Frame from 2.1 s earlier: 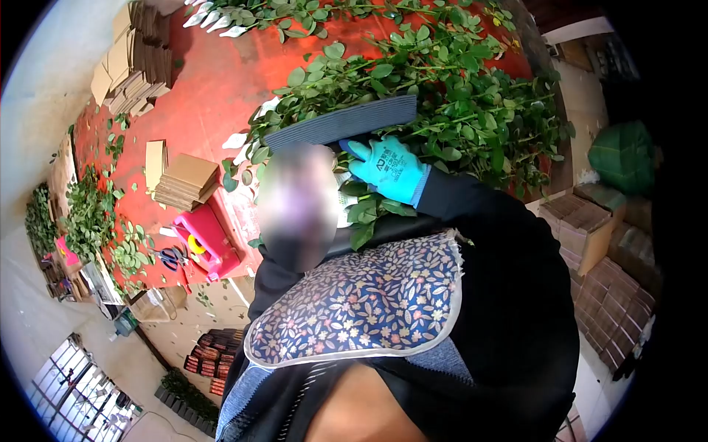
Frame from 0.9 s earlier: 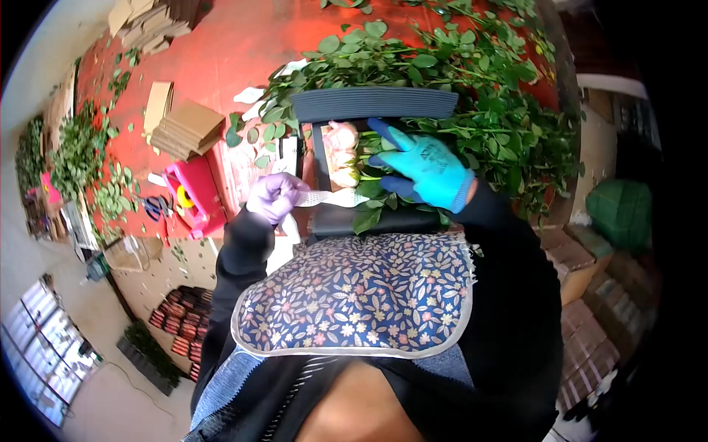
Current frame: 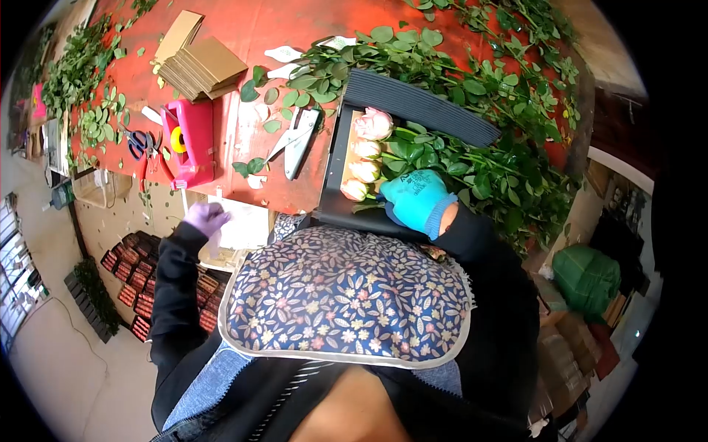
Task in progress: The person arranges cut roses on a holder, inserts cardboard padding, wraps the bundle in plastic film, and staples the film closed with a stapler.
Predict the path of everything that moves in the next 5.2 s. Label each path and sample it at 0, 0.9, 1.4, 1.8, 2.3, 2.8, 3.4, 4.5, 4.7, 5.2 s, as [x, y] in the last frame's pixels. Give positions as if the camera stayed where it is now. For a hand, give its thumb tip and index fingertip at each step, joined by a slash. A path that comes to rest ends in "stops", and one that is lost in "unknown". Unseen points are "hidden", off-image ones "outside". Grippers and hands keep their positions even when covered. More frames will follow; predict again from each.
pale pink rose: [376, 196] [393, 200] [381, 199] [378, 199] [375, 197] stops
pale pink rose: [382, 175] [382, 175] [382, 175] [382, 175] [382, 175] [380, 176] [374, 183] stops
left hand: [228, 216]/[220, 217] [334, 166]/[344, 150] [335, 157]/[346, 144] [340, 159]/[349, 139] [342, 194]/[357, 191] [350, 199]/[362, 198] [362, 197]/[371, 175] [360, 184]/[375, 171] [354, 182]/[369, 171] [350, 183]/[366, 172]
right hand: [390, 200]/[388, 193] [398, 201]/[393, 194] [389, 205]/[389, 198] [391, 205]/[390, 198] [394, 204]/[394, 199] [388, 184]/[398, 173] [386, 182]/[384, 172] [394, 175]/[394, 164] [397, 173]/[396, 157] [395, 159]/[389, 143]

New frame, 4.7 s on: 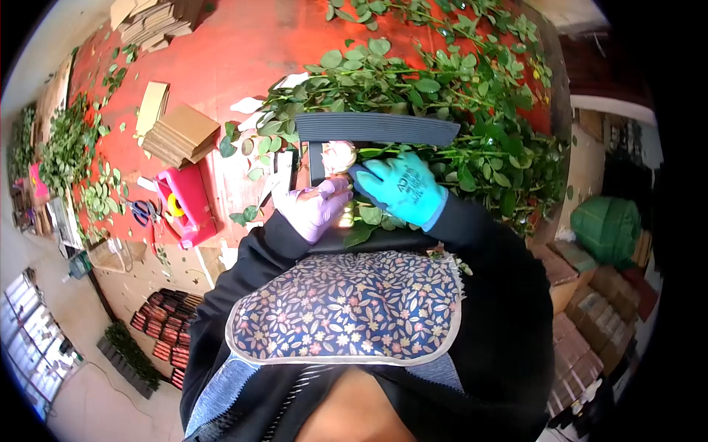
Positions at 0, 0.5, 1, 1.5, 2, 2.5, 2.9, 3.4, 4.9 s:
black corrugated wrapping sheet: [377, 128] [377, 128] [377, 128] [377, 128] [377, 128] [377, 128] [377, 128] [351, 224] [359, 169]
large pale pink rose: [355, 155] [348, 148] [350, 148] [348, 149] [350, 150] [346, 140] [348, 139] [336, 124] hidden
left hand: [335, 207]/[345, 193] [331, 208]/[344, 195] [337, 205]/[344, 186] [334, 204]/[343, 186] [336, 200]/[339, 168] [340, 192]/[344, 153] [342, 195]/[344, 155] [327, 164]/[330, 134] [332, 198]/[337, 180]
right hand: [370, 188]/[365, 174] [366, 176]/[357, 163] [372, 179]/[356, 161] [360, 179]/[347, 159] [359, 176]/[351, 158] [360, 160]/[344, 128] [359, 161]/[347, 134] [394, 252]/[389, 202] [339, 170]/[334, 144]

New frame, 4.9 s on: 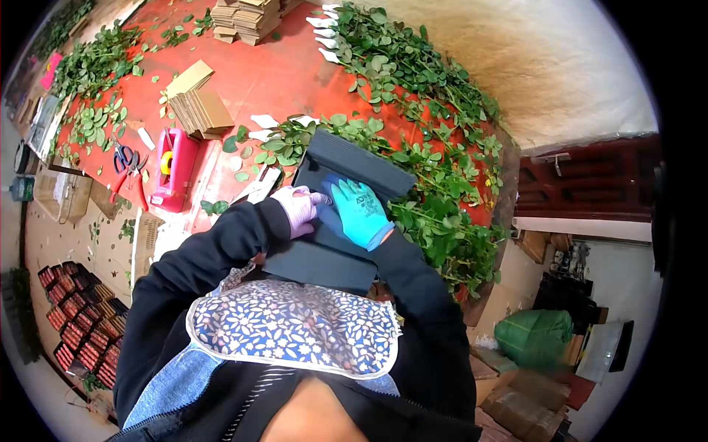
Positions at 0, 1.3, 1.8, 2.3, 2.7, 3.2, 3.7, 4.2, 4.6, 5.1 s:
black corrugated wrapping sheet: [337, 215] [349, 242] [359, 228] stops
pile of leafy roses: [409, 64] [409, 64] [409, 64] [409, 64] [409, 64] [409, 64] [409, 64] [419, 52] [400, 91] [397, 106]
left hand: [305, 230]/[315, 218] [314, 218]/[309, 213] [308, 208]/[297, 200] [296, 198]/[293, 189] [316, 226]/[328, 187] [321, 226]/[325, 201] [308, 241]/[319, 197] [313, 221]/[316, 203] [309, 241]/[317, 203] [314, 243]/[329, 212]
right hand: [325, 208]/[328, 186] [350, 223]/[338, 202] [311, 236]/[322, 192] [312, 235]/[324, 190] [320, 235]/[335, 193] [334, 265]/[329, 245] [417, 108]/[430, 77] [397, 36]/[413, 26] [393, 83]/[398, 83] [440, 79]/[444, 71]

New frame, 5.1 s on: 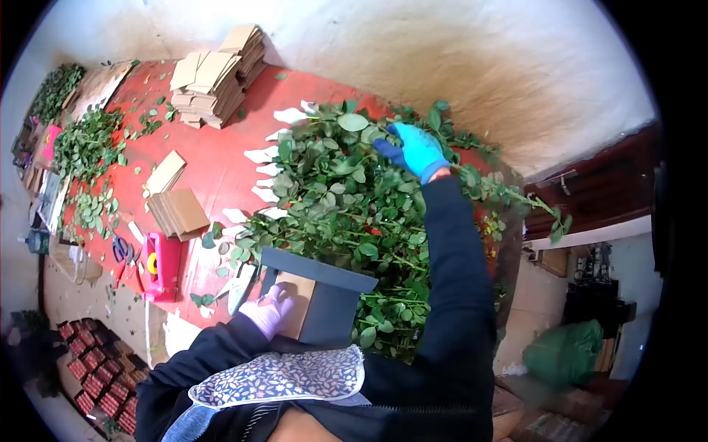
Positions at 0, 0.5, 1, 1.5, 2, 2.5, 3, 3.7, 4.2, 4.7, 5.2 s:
long-stemmed leafy rose: [415, 149] [363, 257] [365, 350] [341, 350] stops
long-stemmed leafy rose: hidden hidden hidden [367, 134] [379, 223] [390, 335] [373, 332] [351, 336] stops
long-stemmed leafy rose: hidden hidden hidden hidden hidden hidden [407, 131] [407, 131] [401, 126] [435, 121] [354, 314]
white mesh bud sleeve: hidden hidden hidden hidden hidden hidden [333, 120] [333, 120] [336, 120] [362, 76] [270, 295]
left hand: [282, 328]/[292, 300] [267, 302]/[289, 298] [269, 324]/[287, 301] [273, 338]/[295, 301] [270, 341]/[295, 294] [275, 311]/[300, 274] [268, 337]/[287, 284] [273, 329]/[276, 325] [269, 330]/[272, 325] [271, 335]/[275, 325] [267, 339]/[275, 320]
right hand: [385, 146]/[391, 134] [394, 274]/[396, 262] [378, 362]/[374, 352] [349, 144]/[362, 140] [385, 239]/[384, 232] [370, 345]/[371, 340] [376, 332]/[375, 327] [377, 255]/[376, 244] [380, 121]/[379, 113] [427, 118]/[414, 97] [358, 324]/[341, 300]

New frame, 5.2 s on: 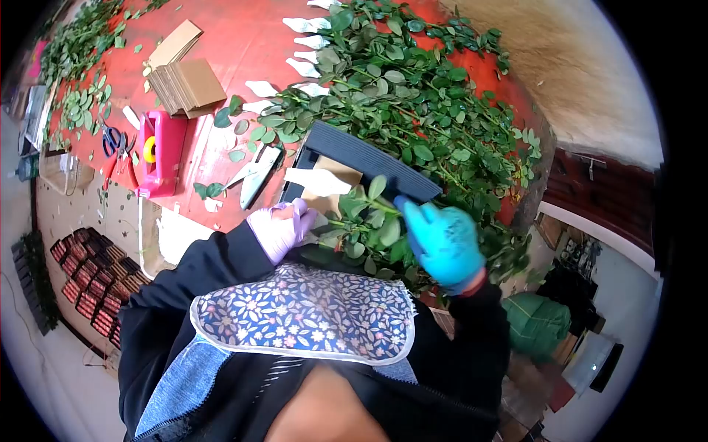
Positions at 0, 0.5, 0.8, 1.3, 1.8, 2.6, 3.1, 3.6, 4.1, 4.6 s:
long-stemmed leafy rose: [412, 218] [404, 234] stops
long-stemmed leafy rose: hidden hidden hidden [407, 64] [581, 83] [421, 223] [420, 225] [424, 232] stops
long-stemmed leafy rose: hidden hidden hidden hidden hidden hidden hidden [418, 52] [492, 38] [572, 121]
white mesh bud sleeve: hidden hidden hidden hidden hidden hidden hidden [332, 11] outside [534, 17]
white mesh bud sleeve: [319, 181] [319, 200] stops
left hand: [296, 238]/[309, 215] [305, 240]/[319, 213] [313, 233]/[329, 209] [325, 232]/[332, 208] [326, 211]/[339, 211] [301, 243]/[329, 218] [315, 219]/[323, 208] [312, 225]/[323, 212] [311, 226]/[326, 214] [314, 229]/[336, 200]
right hand: [416, 230]/[405, 199] [395, 237]/[387, 222] [417, 222]/[413, 200] [386, 66]/[387, 57] [590, 94]/[586, 75] [421, 231]/[422, 228] [422, 235]/[421, 230] [401, 50]/[403, 42] [472, 42]/[472, 25] [555, 121]/[562, 101]

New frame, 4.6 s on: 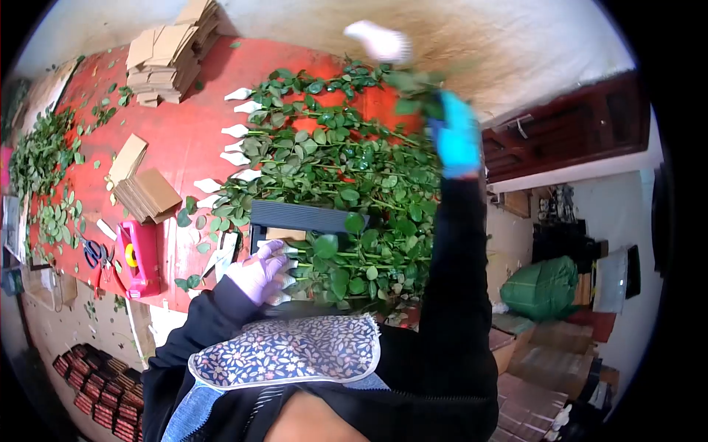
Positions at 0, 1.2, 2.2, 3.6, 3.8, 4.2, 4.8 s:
long-stemmed leafy rose: [454, 105] [364, 237] [348, 254] [345, 245] stops
white mesh bud sleeve: [379, 42] [275, 232] [280, 243] hidden hidden hidden hidden
white mesh bud sleeve: [279, 248] [279, 248] hidden [270, 245] [271, 246] [257, 243] hidden
left hand: [277, 287]/[286, 259] [277, 280]/[284, 259] [283, 286]/[286, 260] [258, 249]/[257, 236] [262, 243]/[264, 238] [229, 236]/[230, 237] [255, 263]/[254, 266]
right hand: [439, 115]/[437, 94] [357, 255]/[355, 243] [307, 251]/[306, 240] [310, 248]/[308, 235] [311, 245]/[309, 235] [311, 245]/[309, 236] [309, 261]/[308, 253]

